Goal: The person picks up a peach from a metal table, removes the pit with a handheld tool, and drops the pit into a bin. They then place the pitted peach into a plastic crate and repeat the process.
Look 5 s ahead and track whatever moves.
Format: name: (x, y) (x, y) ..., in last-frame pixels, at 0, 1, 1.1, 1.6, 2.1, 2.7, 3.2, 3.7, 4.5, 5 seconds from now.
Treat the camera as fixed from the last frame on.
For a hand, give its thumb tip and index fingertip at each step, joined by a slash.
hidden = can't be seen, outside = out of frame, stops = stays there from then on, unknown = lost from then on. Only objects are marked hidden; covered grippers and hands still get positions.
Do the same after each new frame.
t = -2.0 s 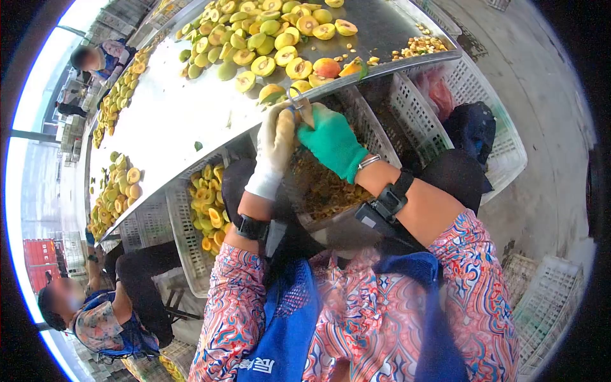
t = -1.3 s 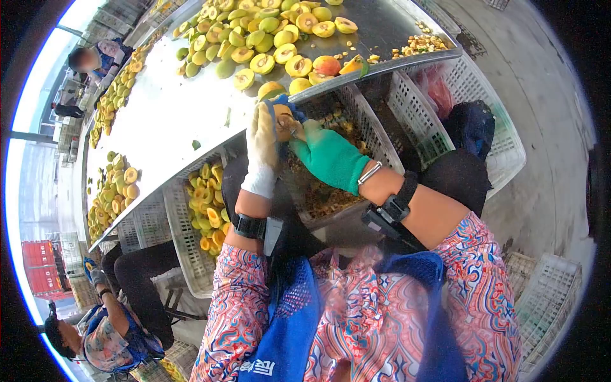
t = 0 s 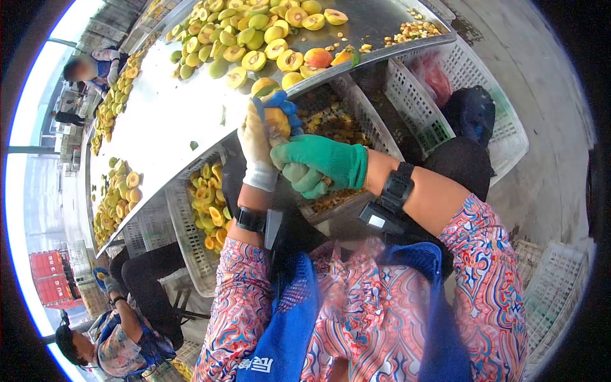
metal pitting tool: (278, 140) (321, 160) (319, 157) (312, 135) (295, 136) (287, 137) (279, 141) (304, 146) (338, 161) (324, 86)
yellow peach half: (264, 88) (267, 84) (267, 84) (243, 106) (284, 121) (279, 119) (277, 120) hidden hidden hidden
yellow peach half: (292, 81) (292, 81) (292, 81) (292, 81) (292, 81) (292, 81) (292, 81) (292, 81) (283, 67) (292, 100)
peach pit: hidden hidden hidden (242, 108) (285, 123) hidden hidden (289, 139) hidden hidden
left hand: (251, 100)/(273, 97) (271, 76)/(253, 77) (278, 76)/(257, 78) (213, 87)/(257, 82) (266, 109)/(278, 100) (257, 106)/(272, 95) (258, 110)/(269, 99) (199, 160)/(192, 151) (289, 76)/(283, 58) (292, 108)/(280, 78)
right hand: (277, 155)/(293, 163) (330, 170)/(332, 160) (327, 167)/(330, 157) (319, 160)/(324, 147) (288, 154)/(297, 140) (284, 148)/(289, 142) (283, 147)/(299, 161) (310, 165)/(313, 148) (350, 175)/(346, 168) (308, 110)/(302, 106)

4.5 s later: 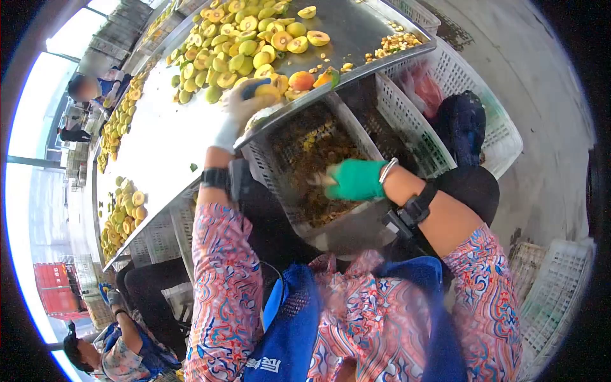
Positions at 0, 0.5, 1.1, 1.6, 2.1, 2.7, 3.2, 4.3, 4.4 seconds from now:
metal pitting tool: (323, 180) (298, 113) (281, 145) (282, 149) (273, 160) (328, 191) (302, 95) (260, 153) (258, 153)
yellow peach half: (267, 94) (272, 127) (265, 144) (271, 145) (272, 142) hidden hidden hidden hidden
yellow peach half: (279, 82) (279, 82) (279, 82) (279, 82) (279, 82) (279, 82) (265, 82) (250, 139) (249, 137)
peach pit: hidden (271, 125) (267, 144) hidden hidden (316, 187) hidden hidden hidden
left hand: (273, 102)/(268, 85) (270, 136)/(261, 107) (241, 124)/(267, 123) (253, 126)/(271, 127) (253, 129)/(276, 124) (220, 126)/(215, 117) (268, 83)/(266, 73) (233, 135)/(237, 121) (234, 134)/(235, 119)
right hand: (334, 192)/(331, 186) (283, 137)/(280, 132) (282, 160)/(294, 147) (281, 161)/(291, 152) (277, 166)/(291, 183) (328, 202)/(325, 186) (296, 116)/(309, 107) (261, 169)/(263, 169) (256, 171)/(258, 176)

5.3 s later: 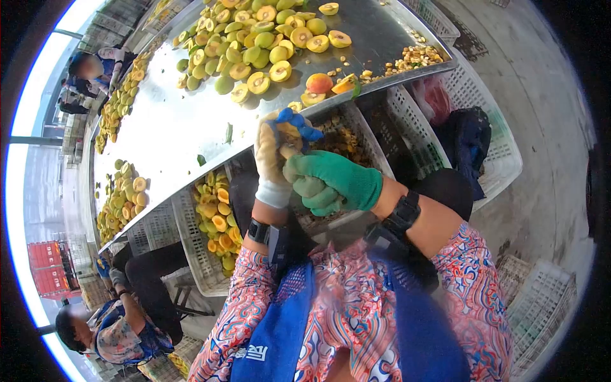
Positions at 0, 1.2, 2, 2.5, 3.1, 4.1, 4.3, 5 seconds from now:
metal pitting tool: (289, 153) (305, 131) (296, 146) (283, 154) (272, 164) (300, 172) (318, 176) (305, 131)
yellow peach half: (259, 83) (266, 80) (283, 140) (280, 140) (279, 146) hidden hidden hidden
yellow peach half: (281, 72) (281, 72) (281, 72) (281, 72) (281, 72) (281, 72) (281, 72) (263, 101)
peach pit: hidden hidden hidden hidden hidden (288, 169) (307, 177) (288, 126)
left hand: (263, 123)/(285, 114) (269, 89)/(267, 65) (266, 123)/(278, 117) (269, 130)/(272, 124) (263, 138)/(270, 132) (197, 177)/(194, 172) (236, 114)/(227, 102) (256, 90)/(262, 82)
right hand: (292, 165)/(298, 178) (302, 145)/(306, 136) (292, 159)/(304, 149) (280, 167)/(284, 171) (275, 168)/(279, 185) (302, 188)/(300, 177) (320, 188)/(325, 179) (306, 148)/(312, 134)

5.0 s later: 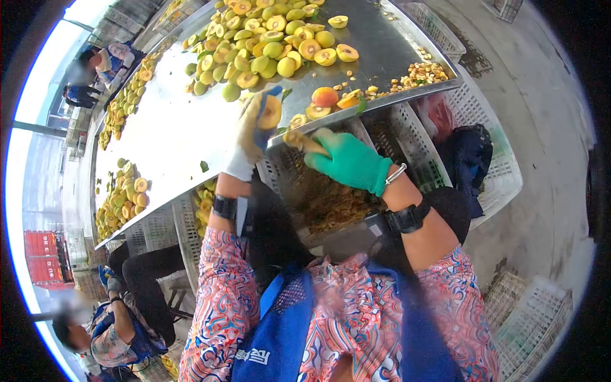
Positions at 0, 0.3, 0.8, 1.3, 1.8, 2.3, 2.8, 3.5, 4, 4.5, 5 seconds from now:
metal pitting tool: (309, 145) (301, 160) (286, 152) (282, 160) (285, 177) (316, 203) (317, 180) (303, 174) (286, 123) (287, 156) (284, 171)
yellow peach half: (269, 112) (264, 131) (272, 141) (281, 139) (293, 146) hidden hidden hidden hidden hidden hidden
bunch of peach halves: hidden hidden hidden (275, 51) (275, 51) (275, 51) (289, 42) (292, 98) (283, 92) stops
yellow peach half: hidden hidden hidden hidden hidden hidden hidden (283, 68) (276, 107) (279, 139) (270, 153)
peach pit: (293, 139) (287, 153) hidden hidden hidden hidden hidden hidden hidden hidden hidden
left hand: (263, 101)/(269, 94) (247, 116)/(262, 110) (252, 124)/(271, 120) (270, 133)/(273, 121) (261, 136)/(279, 128) (216, 144)/(207, 126) (292, 22)/(283, 11) (285, 71)/(292, 57) (276, 98)/(277, 89) (266, 131)/(267, 121) (269, 148)/(267, 131)
right hand: (310, 162)/(315, 148) (307, 175)/(313, 163) (286, 167)/(298, 157) (282, 172)/(286, 182) (295, 172)/(291, 197) (320, 214)/(318, 204) (320, 196)/(323, 183) (308, 183)/(306, 177) (285, 143)/(292, 131) (287, 172)/(291, 156) (285, 183)/(289, 191)

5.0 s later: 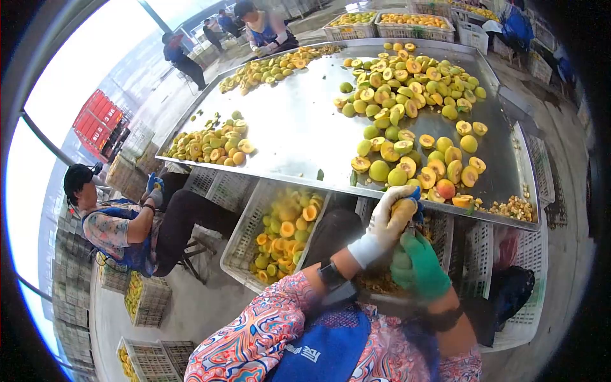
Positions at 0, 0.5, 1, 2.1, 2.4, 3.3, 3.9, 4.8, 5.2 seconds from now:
metal pitting tool: (410, 227) (419, 235) (418, 232) (413, 247) (414, 215) (409, 226) stops
yellow peach half: (405, 208) (417, 211) (424, 213) hidden hidden hidden hidden hidden hidden
yellow peach half: hidden hidden hidden (382, 168) (389, 189) (403, 215) (408, 210) (410, 214) (410, 215)
peach pit: hidden hidden hidden hidden (389, 190) (403, 216) hidden hidden hidden
left hand: (408, 204)/(412, 191) (417, 208)/(423, 192) (414, 198)/(423, 193) (387, 172)/(385, 162) (381, 179)/(392, 177) (413, 190)/(418, 208) (405, 195)/(412, 192) (405, 196)/(416, 196) (403, 191)/(418, 196)
right hand: (405, 235)/(403, 242) (419, 237)/(412, 253) (424, 234)/(413, 249) (409, 257)/(412, 249) (409, 229)/(415, 224) (404, 234)/(413, 228) (405, 235)/(405, 238) (407, 240)/(406, 250) (405, 238)/(406, 251)

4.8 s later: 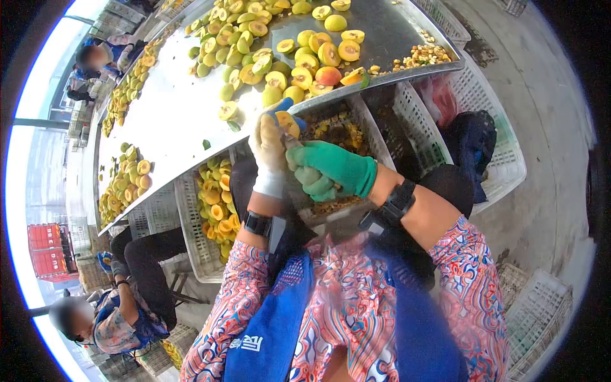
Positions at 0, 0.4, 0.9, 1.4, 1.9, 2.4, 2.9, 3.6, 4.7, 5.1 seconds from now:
metal pitting tool: (290, 143) (289, 142) (317, 163) (308, 145) (295, 119) (286, 130) (280, 165) (290, 177) (285, 180) (281, 193)
yellow peach half: (286, 125) (288, 125) (197, 186) hidden hidden hidden hidden hidden hidden hidden
yellow-green peach half: (272, 95) (272, 95) (272, 95) (265, 82) (270, 122) (244, 150) (260, 157) (265, 167) (252, 189) (254, 197)
left hand: (264, 113)/(282, 104) (259, 109)/(287, 102) (191, 173)/(190, 166) (281, 92)/(265, 82) (270, 121)/(275, 105) (210, 137)/(249, 113) (236, 144)/(255, 126) (233, 149)/(274, 148) (225, 152)/(272, 162) (237, 165)/(273, 172)
right hand: (291, 154)/(299, 165) (290, 153)/(299, 165) (321, 179)/(322, 169) (358, 207)/(362, 200) (285, 138)/(287, 130) (279, 159)/(281, 150) (275, 188)/(288, 172) (284, 196)/(296, 180) (282, 200)/(295, 180) (280, 212)/(294, 189)

